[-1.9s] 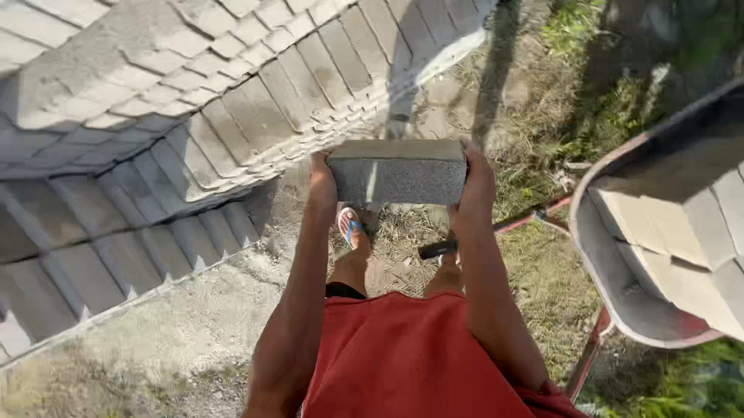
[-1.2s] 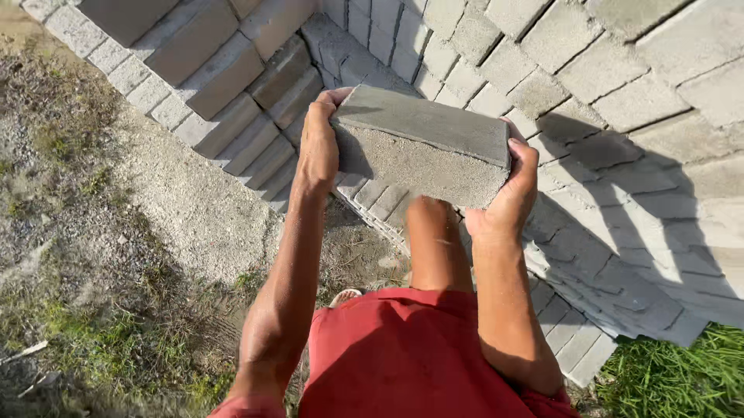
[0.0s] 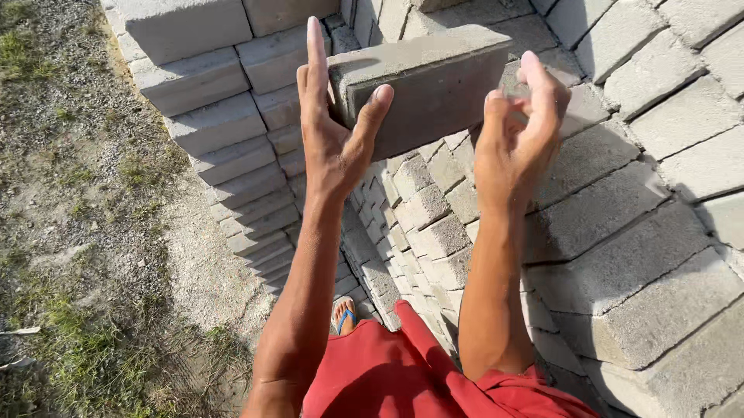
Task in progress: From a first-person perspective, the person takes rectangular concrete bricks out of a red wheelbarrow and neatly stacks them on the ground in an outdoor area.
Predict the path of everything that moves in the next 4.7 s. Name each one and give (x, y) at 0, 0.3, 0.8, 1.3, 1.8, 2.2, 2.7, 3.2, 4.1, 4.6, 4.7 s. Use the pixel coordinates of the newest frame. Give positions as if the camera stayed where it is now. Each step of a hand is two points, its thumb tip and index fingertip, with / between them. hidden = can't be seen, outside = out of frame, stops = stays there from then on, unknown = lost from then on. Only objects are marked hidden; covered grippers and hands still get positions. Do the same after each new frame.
gray concrete brick: (418, 91) (447, 33) (503, 19) hidden hidden hidden hidden hidden hidden hidden hidden
left hand: (385, 88)/(307, 25) (428, 12)/outside (497, 10)/outside (266, 265)/(265, 263) outside outside outside outside outside outside outside
right hand: (502, 99)/(525, 58) (498, 36)/(519, 20) outside (290, 246)/(286, 233) outside outside outside outside outside outside outside

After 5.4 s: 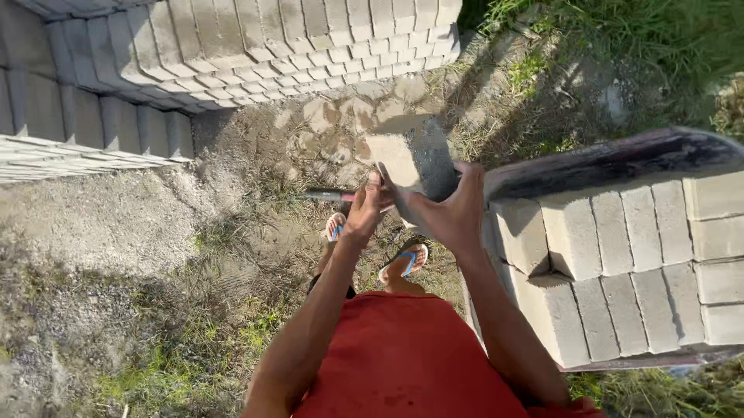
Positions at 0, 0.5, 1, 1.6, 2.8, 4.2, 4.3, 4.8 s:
gray concrete brick: (413, 168) (101, 93) outside hidden hidden hidden hidden hidden
left hand: (365, 186)/(377, 194) (11, 84)/(75, 110) outside unknown
right hand: (409, 193)/(454, 161) (28, 103)/(98, 53) outside unknown

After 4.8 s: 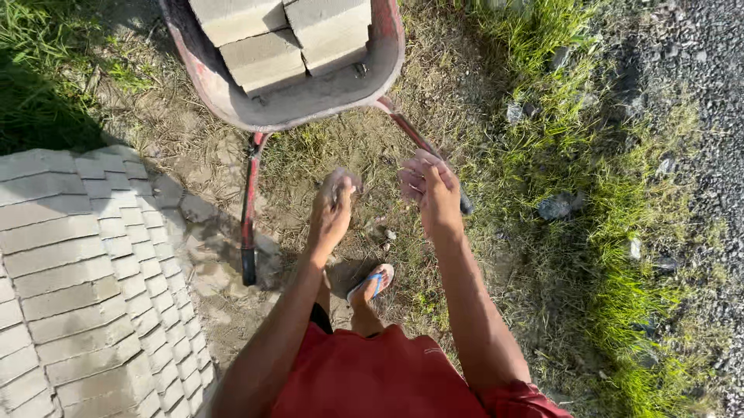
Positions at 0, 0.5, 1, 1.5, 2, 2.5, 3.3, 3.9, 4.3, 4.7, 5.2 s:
gray concrete brick: (331, 22) (331, 22) (325, 23) (434, 116) outside outside outside hidden hidden hidden hidden
left hand: (344, 180)/(350, 171) (275, 21)/(274, 41) (290, 0)/(290, 23) (420, 67)/(417, 82) outside outside outside unknown
right hand: (424, 159)/(418, 151) (378, 7)/(387, 33) outside/(369, 15) (493, 134)/(484, 129) outside outside outside unknown

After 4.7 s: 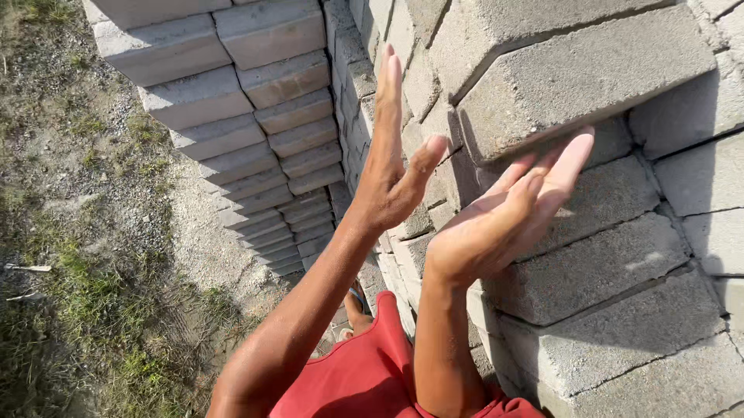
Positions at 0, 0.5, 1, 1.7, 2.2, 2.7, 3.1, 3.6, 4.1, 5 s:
left hand: (438, 139)/(395, 60) outside/(44, 399) outside outside outside outside outside outside outside outside
right hand: (539, 181)/(584, 145) (121, 328)/(126, 297) outside outside outside outside outside outside outside outside

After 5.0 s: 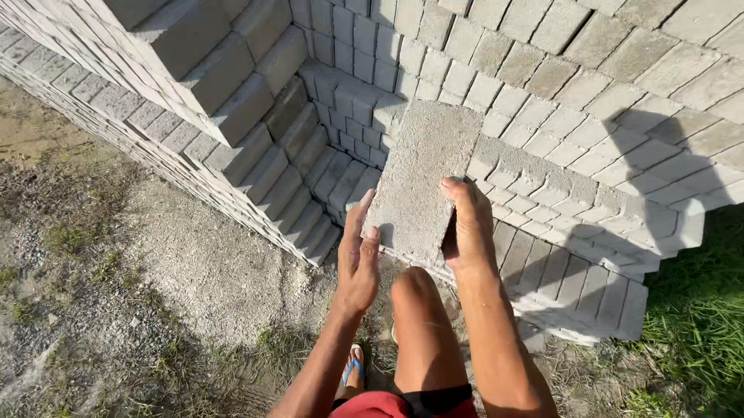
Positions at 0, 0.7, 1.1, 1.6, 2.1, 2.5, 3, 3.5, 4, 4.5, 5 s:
gray concrete brick: (423, 180) outside outside outside hidden hidden hidden hidden hidden hidden hidden
left hand: (371, 225)/(372, 189) outside outside outside outside (358, 295)/(308, 305) outside outside outside outside outside
right hand: (444, 185)/(444, 178) outside outside outside outside (324, 196)/(293, 205) outside outside outside outside outside

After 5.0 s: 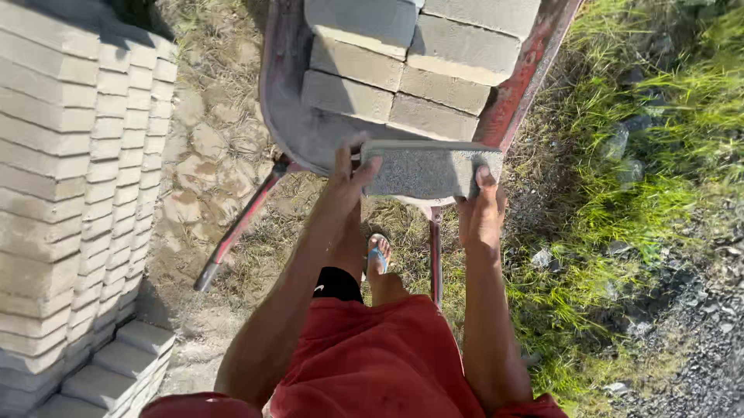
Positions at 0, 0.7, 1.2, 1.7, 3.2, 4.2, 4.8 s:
gray concrete brick: (430, 170) outside outside hidden hidden hidden hidden
left hand: (379, 159)/(364, 133) outside outside unknown
right hand: (478, 161)/(469, 149) outside outside unknown

